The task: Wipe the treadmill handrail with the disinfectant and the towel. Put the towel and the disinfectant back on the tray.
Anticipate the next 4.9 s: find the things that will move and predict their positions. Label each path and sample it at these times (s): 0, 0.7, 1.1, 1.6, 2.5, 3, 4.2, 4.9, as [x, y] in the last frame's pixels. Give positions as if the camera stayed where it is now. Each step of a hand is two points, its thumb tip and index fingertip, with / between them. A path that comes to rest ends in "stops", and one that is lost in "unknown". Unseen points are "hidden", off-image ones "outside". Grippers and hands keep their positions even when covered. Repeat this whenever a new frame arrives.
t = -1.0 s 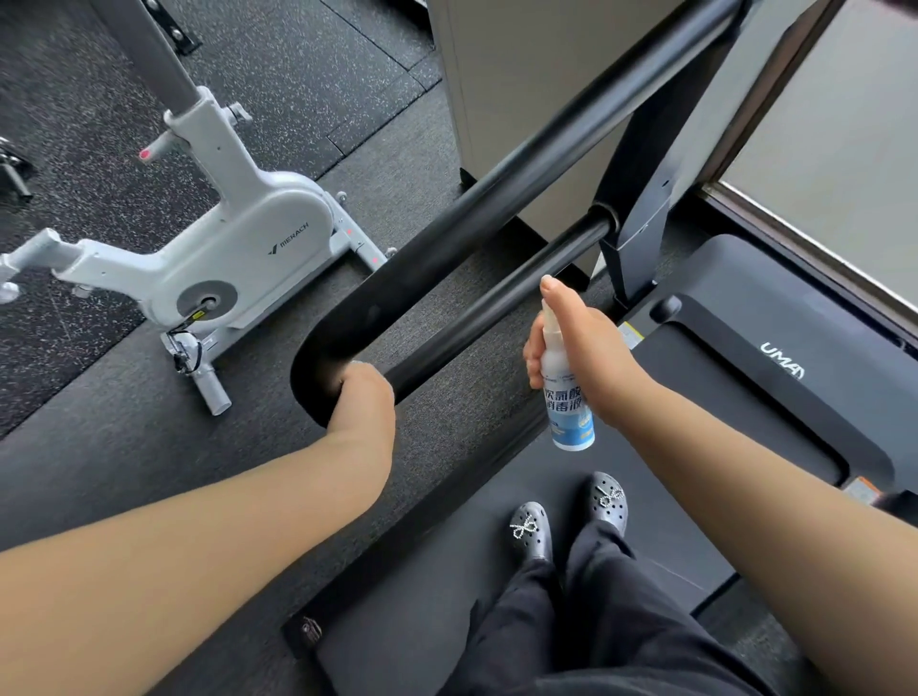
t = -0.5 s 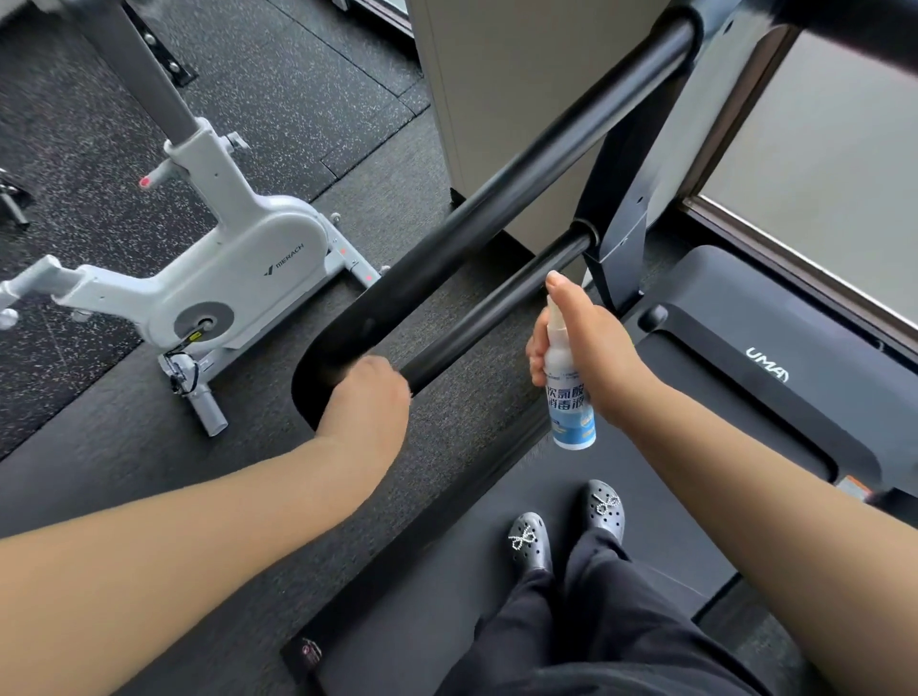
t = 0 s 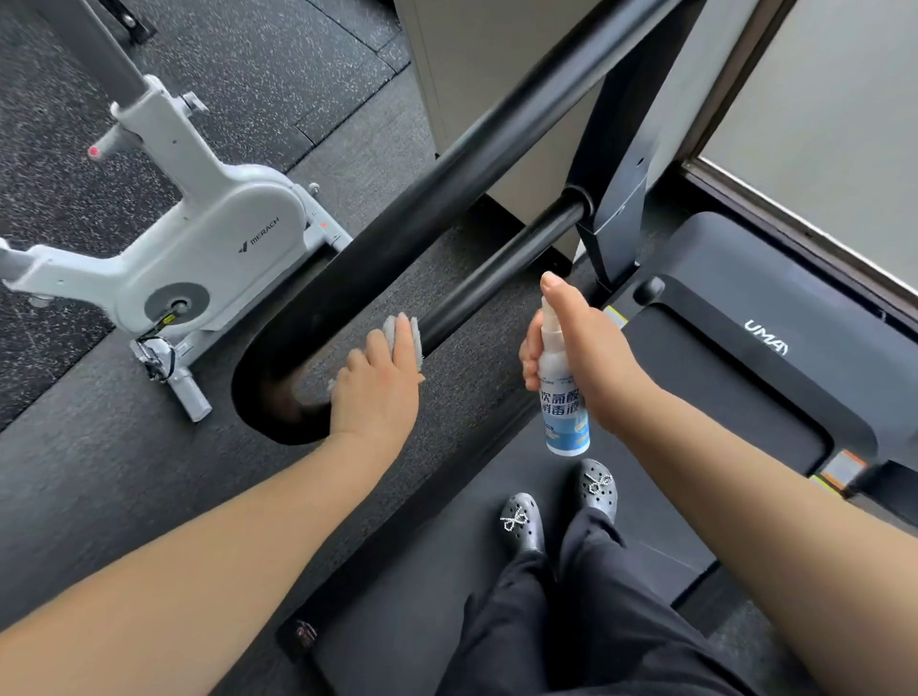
white disinfectant spray bottle with blue label: [561, 390] [626, 289] [629, 291] [678, 294] [805, 523] outside outside outside
small grey towel: [397, 342] [549, 201] [481, 273] [448, 294] [616, 410] outside outside outside
left hand: [409, 382]/[384, 324] [575, 224]/[554, 164] [493, 312]/[471, 254] [442, 321]/[440, 260] [638, 437]/[625, 354] outside outside outside
right hand: [538, 279]/[539, 357] [617, 192]/[611, 261] [615, 194]/[612, 267] [669, 177]/[661, 261] [747, 507]/[801, 462] outside outside outside

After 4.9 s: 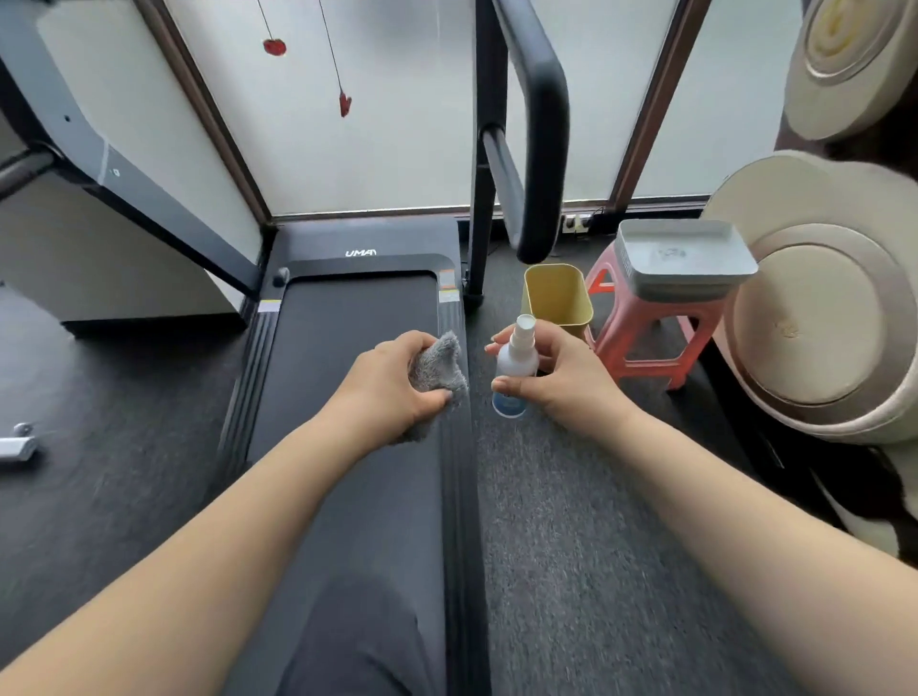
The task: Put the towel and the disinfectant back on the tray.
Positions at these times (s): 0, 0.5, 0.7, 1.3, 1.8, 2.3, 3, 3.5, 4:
white disinfectant spray bottle with blue label: [515, 369] [878, 450] outside outside outside [853, 167] [726, 183] [687, 229] [687, 233]
small grey towel: [438, 373] [756, 430] [845, 412] [860, 273] [834, 203] [771, 172] [674, 170] [633, 209] [607, 236]
left hand: [452, 390]/[449, 351] [768, 456]/[764, 402] [863, 437]/[854, 377] [875, 289]/[866, 250] [847, 214]/[836, 187] [781, 179]/[769, 156] [680, 177]/[676, 160] [638, 213]/[630, 200] [606, 238]/[591, 224]
right hand: [492, 387]/[498, 344] [841, 464]/[848, 416] outside outside outside [837, 180]/[837, 156] [715, 196]/[721, 174] [682, 239]/[680, 223] [700, 248]/[699, 222]

